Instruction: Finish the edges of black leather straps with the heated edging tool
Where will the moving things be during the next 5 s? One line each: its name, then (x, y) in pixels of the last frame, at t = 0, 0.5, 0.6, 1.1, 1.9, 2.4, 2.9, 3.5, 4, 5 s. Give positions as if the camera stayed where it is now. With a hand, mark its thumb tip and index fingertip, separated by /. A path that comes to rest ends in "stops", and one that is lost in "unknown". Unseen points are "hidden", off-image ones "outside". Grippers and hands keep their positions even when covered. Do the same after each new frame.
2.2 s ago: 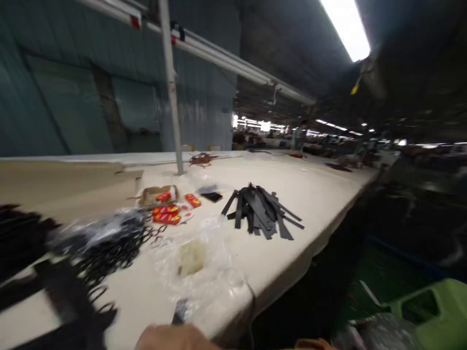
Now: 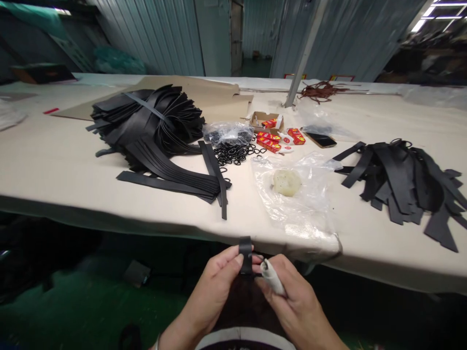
white-handled edging tool: (271, 277) (267, 261) (264, 260) (268, 256) (266, 256) (266, 298) (272, 325) (278, 325) (285, 267) (276, 261)
black leather strap: (246, 257) (248, 266) (247, 266) (249, 267) (249, 262) (254, 257) (262, 261) (265, 261) (262, 262) (255, 272)
left hand: (248, 254)/(258, 250) (258, 283)/(264, 264) (255, 278)/(263, 270) (255, 270)/(265, 277) (258, 263)/(265, 277) (257, 271)/(267, 270) (261, 278)/(272, 268) (264, 277)/(277, 274) (267, 268)/(278, 275) (263, 274)/(271, 290)
right hand: (263, 281)/(253, 282) (256, 266)/(256, 278) (254, 264)/(258, 279) (250, 257)/(257, 271) (252, 256)/(258, 268) (270, 281)/(259, 272) (283, 299)/(265, 290) (289, 302)/(270, 297) (272, 268)/(269, 275) (256, 268)/(263, 276)

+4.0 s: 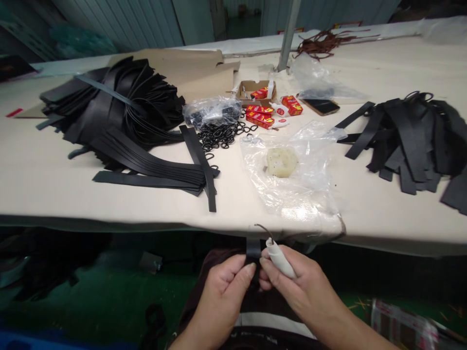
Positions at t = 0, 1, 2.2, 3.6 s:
white-handled edging tool: (279, 260) (269, 254) (376, 150) (337, 199)
black leather strap: (253, 257) (246, 269) (245, 205) (252, 214)
left hand: (259, 264)/(272, 269) (253, 273)/(263, 287) (246, 223)/(257, 210) (243, 234)/(259, 217)
right hand: (265, 263)/(262, 270) (246, 265)/(256, 270) (360, 142)/(332, 152) (336, 180)/(306, 200)

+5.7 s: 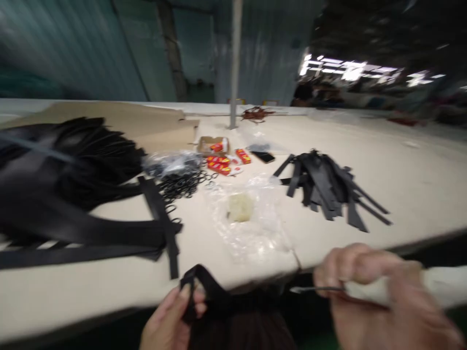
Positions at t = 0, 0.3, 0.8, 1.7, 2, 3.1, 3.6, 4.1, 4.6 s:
white-handled edging tool: (387, 290) (259, 267) (236, 302) (231, 327) (228, 321) (229, 315) (224, 317) (235, 303) (236, 302)
black leather strap: (198, 286) (205, 299) (214, 310) (215, 303) (216, 308) (213, 319) (212, 320) (216, 324) (218, 322)
left hand: (189, 288)/(197, 290) (209, 296)/(218, 286) (222, 327)/(220, 295) (218, 321)/(231, 321) (218, 315)/(224, 340) (226, 330)/(233, 314) (220, 324)/(230, 311) (224, 322)/(231, 295) (227, 326)/(235, 344)
right hand: (348, 261)/(323, 278) (243, 272)/(240, 294) (220, 311)/(223, 328) (235, 319)/(219, 312) (233, 323)/(223, 333) (232, 317)/(225, 331) (230, 318)/(223, 334) (223, 314)/(225, 324) (220, 314)/(230, 325)

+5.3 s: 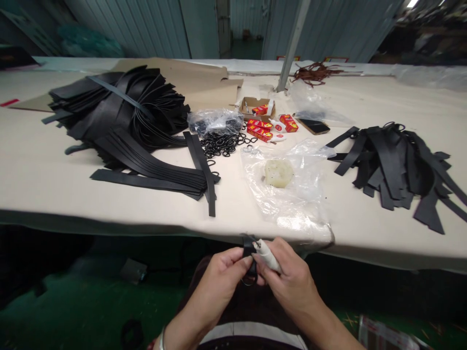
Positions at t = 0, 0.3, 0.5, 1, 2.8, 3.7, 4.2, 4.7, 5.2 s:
white-handled edging tool: (267, 256) (262, 311) (261, 317) (266, 321) (322, 166) (327, 217) (317, 224) (307, 224) (272, 242)
black leather strap: (250, 257) (255, 251) (256, 251) (256, 253) (238, 209) (250, 228) (251, 231) (248, 239) (247, 246)
left hand: (257, 258)/(267, 267) (257, 263)/(266, 258) (258, 264)/(266, 260) (256, 265)/(269, 261) (242, 215)/(250, 214) (243, 246)/(260, 230) (252, 246)/(266, 250) (249, 242)/(257, 255) (252, 246)/(262, 263)
right hand: (262, 257)/(254, 254) (269, 278)/(256, 269) (272, 280)/(258, 274) (272, 284)/(260, 279) (301, 163)/(299, 170) (318, 205)/(302, 217) (302, 216)/(292, 226) (302, 212)/(292, 225) (256, 241)/(256, 254)

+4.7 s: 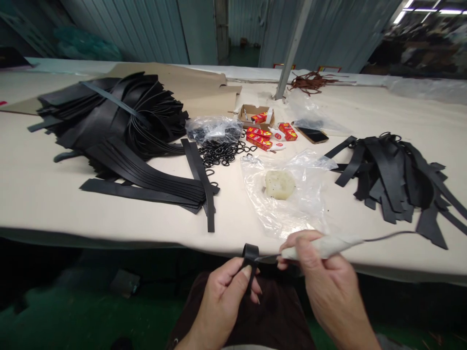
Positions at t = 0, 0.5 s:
white-handled edging tool: (315, 249) (276, 265)
left hand: (251, 263)/(260, 278) (255, 270)/(266, 289)
right hand: (310, 235)/(299, 248) (259, 264)/(259, 277)

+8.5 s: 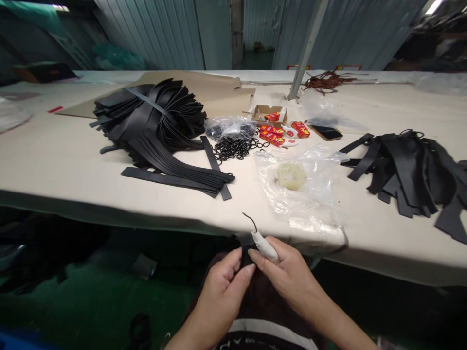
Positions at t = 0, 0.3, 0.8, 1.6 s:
white-handled edging tool: (265, 247) (265, 243) (261, 242) (261, 285)
left hand: (258, 264)/(263, 252) (248, 258)/(256, 261) (249, 255)/(259, 260) (250, 260)/(257, 254)
right hand: (252, 249)/(259, 262) (251, 242)/(257, 257) (245, 242)/(252, 254) (265, 267)/(253, 259)

